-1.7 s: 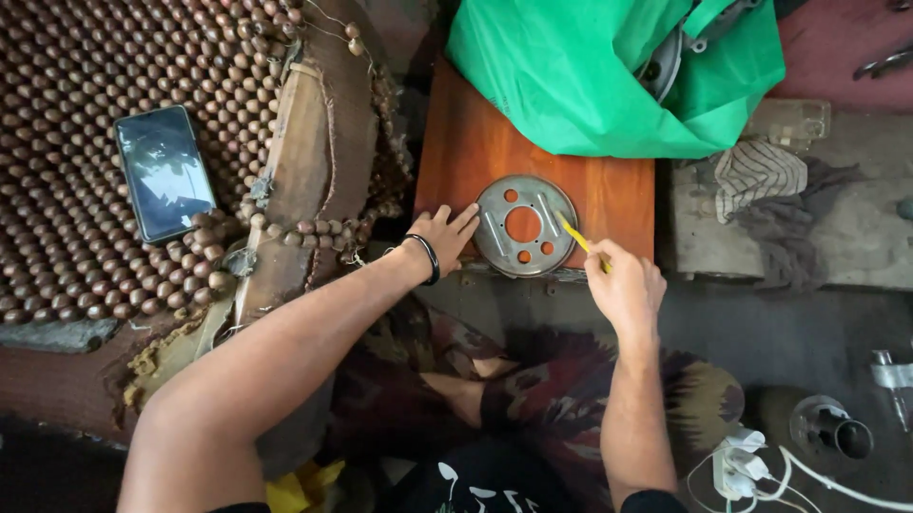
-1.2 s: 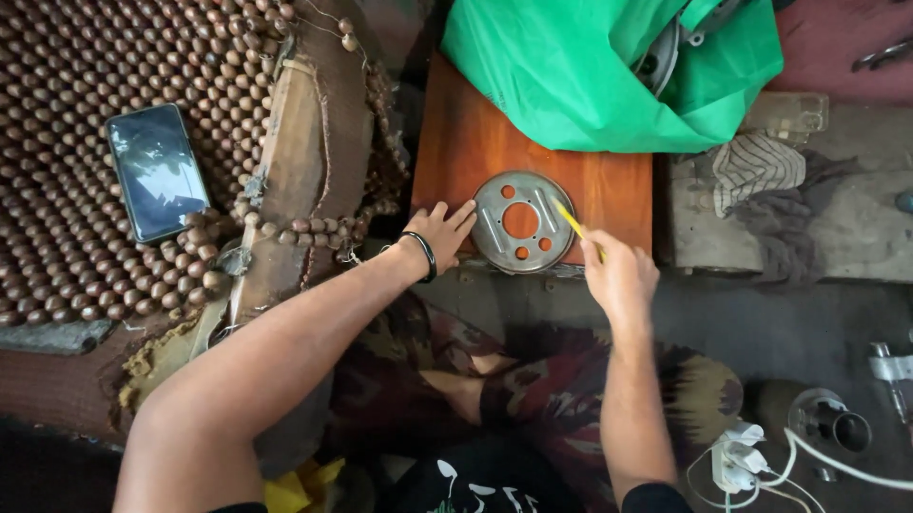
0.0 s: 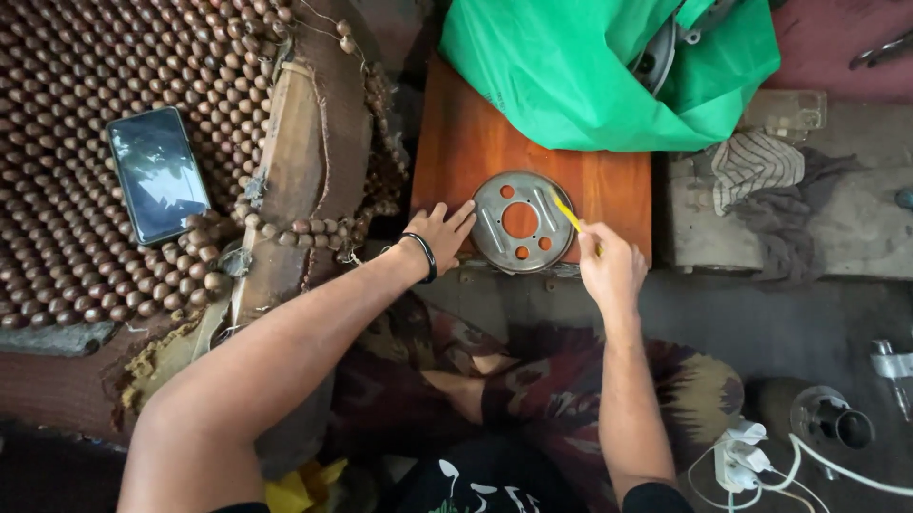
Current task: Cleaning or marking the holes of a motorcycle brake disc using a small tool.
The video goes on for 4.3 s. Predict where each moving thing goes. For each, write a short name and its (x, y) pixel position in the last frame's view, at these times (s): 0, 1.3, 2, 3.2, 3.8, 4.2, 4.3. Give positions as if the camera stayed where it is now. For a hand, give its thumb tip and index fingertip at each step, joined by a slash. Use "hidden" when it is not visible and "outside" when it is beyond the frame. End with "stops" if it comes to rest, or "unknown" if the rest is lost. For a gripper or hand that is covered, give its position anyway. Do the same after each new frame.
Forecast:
round metal brake disc with holes: (522, 221) (521, 219) (522, 216) (527, 211) (527, 208) (536, 202) (536, 202)
small yellow brush: (575, 222) (580, 244) (581, 241) (587, 238) (579, 251) (579, 253) (585, 247)
left hand: (453, 262)/(470, 215) (453, 265)/(468, 213) (452, 264)/(468, 211) (454, 264)/(469, 211) (453, 264)/(472, 210) (455, 263)/(487, 224) (457, 264)/(490, 227)
right hand: (585, 237)/(580, 231) (592, 258)/(585, 256) (591, 255)/(584, 251) (597, 250)/(591, 246) (591, 267)/(583, 265) (589, 267)/(582, 258) (597, 265)/(590, 253)

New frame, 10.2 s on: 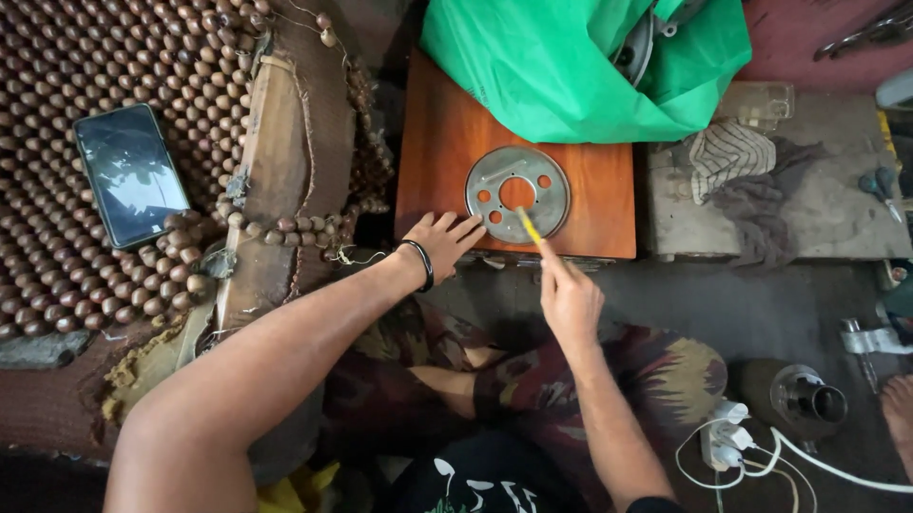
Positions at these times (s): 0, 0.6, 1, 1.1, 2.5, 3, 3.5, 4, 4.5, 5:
small yellow brush: (541, 242) (553, 235) (545, 238) (547, 237) (553, 234) (549, 238) (537, 243) (560, 235) (540, 242) (546, 241)
right hand: (546, 264)/(538, 245) (560, 255)/(554, 236) (550, 256)/(544, 239) (554, 254)/(548, 236) (562, 253)/(555, 235) (556, 256)/(549, 238) (546, 263)/(538, 245) (567, 254)/(562, 235) (548, 264)/(543, 245) (555, 261)/(549, 243)

